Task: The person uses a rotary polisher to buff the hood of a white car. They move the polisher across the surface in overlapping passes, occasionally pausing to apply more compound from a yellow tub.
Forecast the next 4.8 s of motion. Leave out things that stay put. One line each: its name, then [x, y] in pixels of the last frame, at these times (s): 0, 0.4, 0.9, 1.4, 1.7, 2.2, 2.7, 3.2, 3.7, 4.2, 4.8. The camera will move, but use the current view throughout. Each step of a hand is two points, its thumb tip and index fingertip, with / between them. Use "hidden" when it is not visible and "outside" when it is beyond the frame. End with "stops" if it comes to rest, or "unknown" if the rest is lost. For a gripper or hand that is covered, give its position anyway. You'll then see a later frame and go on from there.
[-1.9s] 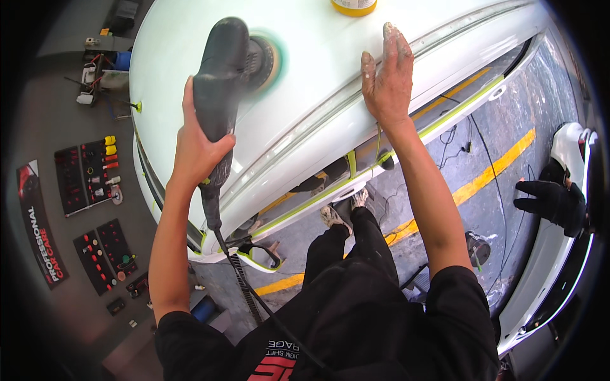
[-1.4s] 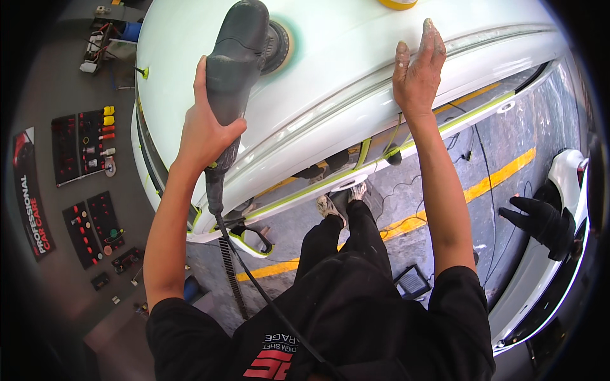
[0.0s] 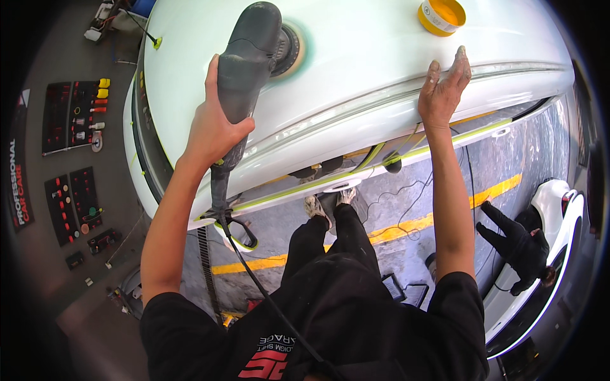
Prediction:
black rotary polisher with green pad: [240, 90] [204, 127] [175, 126] [231, 72] [176, 110] [172, 136] [206, 89] [260, 56] [187, 91] [282, 137] [291, 175]
left hand: [246, 118]/[214, 56] [220, 148]/[173, 112] [184, 122]/[151, 113] [240, 81]/[194, 51] [188, 109]/[150, 105] [182, 137]/[150, 128] [221, 99]/[176, 73] [278, 76]/[222, 41] [201, 82]/[159, 81] [292, 85]/[229, 47] [214, 142]/[183, 136]
right hand: [430, 62]/[458, 48] [434, 62]/[461, 48] [433, 60]/[456, 45] [362, 55]/[365, 27] [253, 60]/[232, 41] [268, 65]/[246, 46] [381, 69]/[387, 36] [385, 65]/[399, 37] [376, 70]/[390, 40] [329, 100]/[342, 71] [275, 185]/[308, 136]

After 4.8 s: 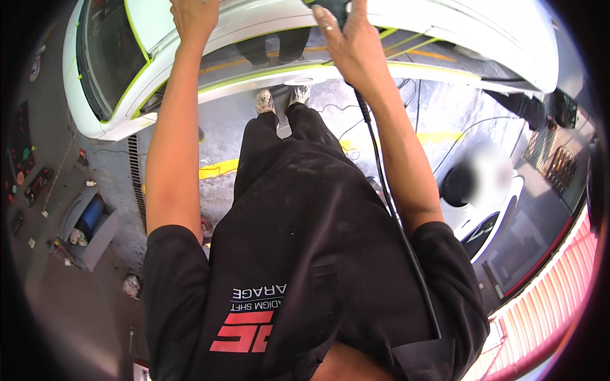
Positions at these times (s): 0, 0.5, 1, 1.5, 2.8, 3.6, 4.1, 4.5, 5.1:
black rotary polisher with green pad: [335, 10] outside outside hidden outside outside outside [455, 23] [283, 39]
left hand: outside [227, 2]/outside [226, 3]/outside [225, 7]/outside [223, 5]/outside [220, 7]/outside [219, 20]/[198, 7] [233, 95]/[226, 82] [290, 26]/[292, 21]
right hand: [321, 10]/outside outside outside outside [308, 21]/outside [374, 23]/[416, 20] [323, 70]/[362, 39] [426, 66]/[455, 65] [304, 113]/[332, 73]

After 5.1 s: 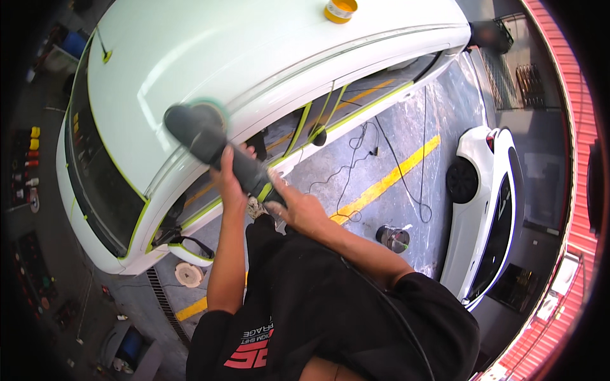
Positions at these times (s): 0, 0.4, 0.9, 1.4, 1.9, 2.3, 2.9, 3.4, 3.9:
black rotary polisher with green pad: [229, 160] [280, 155] [388, 88] [445, 55] [425, 65] [445, 55] [433, 58] [439, 57] [442, 56]
left hand: [228, 149]/[230, 142] [295, 153]/[286, 145] [355, 83]/[338, 60] [282, 63]/[269, 42] unknown
right hand: [270, 206]/[274, 168] [306, 211]/[319, 177] [384, 137]/[401, 126] [443, 74]/[447, 78] [421, 96]/[431, 94] [442, 76]/[446, 79] [433, 85]/[440, 86] [436, 79]/[443, 82] [440, 77]/[447, 80]

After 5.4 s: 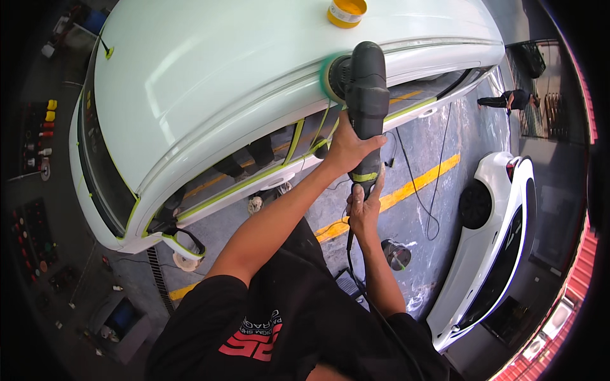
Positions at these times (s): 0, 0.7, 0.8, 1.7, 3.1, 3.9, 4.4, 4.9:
black rotary polisher with green pad: [367, 114] [292, 139] [326, 120] [486, 66] [448, 45] [413, 16] outside outside
yellow compound tub: [347, 10] [347, 10] [347, 10] [347, 10] [347, 10] [261, 9] [204, 39] [174, 59]
left hand: [383, 138]/[356, 112] [311, 154]/[298, 132] [324, 128]/[315, 109] [290, 59]/[284, 27] [304, 52]/[287, 22] [270, 25]/outside [183, 31]/[207, 30] [160, 55]/[169, 56]
right hand: [353, 186]/[380, 168] [302, 209]/[330, 181] [320, 195]/[354, 173] [480, 83]/[486, 92] [448, 81]/[459, 80] [419, 56]/[431, 48] [387, 36]/[410, 20] [334, 11]/outside

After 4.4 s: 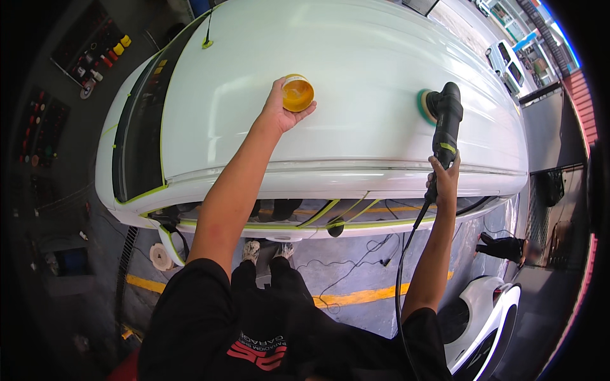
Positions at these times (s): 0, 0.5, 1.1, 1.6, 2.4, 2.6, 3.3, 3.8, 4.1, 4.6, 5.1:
black rotary polisher with green pad: [447, 124] [427, 91] [409, 65] [408, 73] stops
yellow compound tub: [296, 93] [266, 95] [266, 104] [290, 8] [279, 53] [267, 56] [274, 43] [328, 40] [339, 37] [340, 33] [355, 58]
left hand: [284, 76]/[301, 86] [258, 84]/[261, 88] [269, 107]/[247, 95] [295, 19]/outside [285, 60]/[272, 35] [275, 67]/[261, 43] [260, 35]/[262, 33] [331, 45]/[324, 24] [343, 41]/[332, 21] [344, 44]/[336, 25] [351, 75]/[349, 54]
right hand: [431, 157]/[453, 147] [400, 120]/[432, 113] [405, 94]/[398, 82] [401, 95]/[397, 85] [398, 97]/[397, 86] [398, 93]/[396, 84] stops

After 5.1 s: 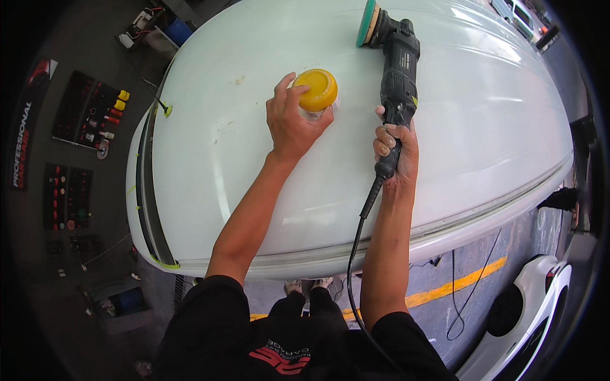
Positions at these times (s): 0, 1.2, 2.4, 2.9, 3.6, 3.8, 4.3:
black rotary polisher with green pad: [400, 81] [393, 81] [401, 85] [406, 78] [238, 238] [208, 257] [194, 285]
yellow compound tub: [315, 92] [299, 113] [264, 143] [188, 223] [164, 253] [165, 248] [160, 255]
left hand: [322, 113]/[304, 89] [308, 123]/[288, 112] [290, 146]/[267, 116] [170, 235]/[177, 216] [158, 257]/[161, 252] [155, 256]/[161, 250] [149, 259]/[154, 260]
right hand: [388, 126]/[394, 100] [389, 126]/[393, 101] [394, 121]/[395, 99] [411, 119]/[397, 101] [291, 311]/[276, 277] [257, 328]/[245, 296] [238, 359]/[230, 324]

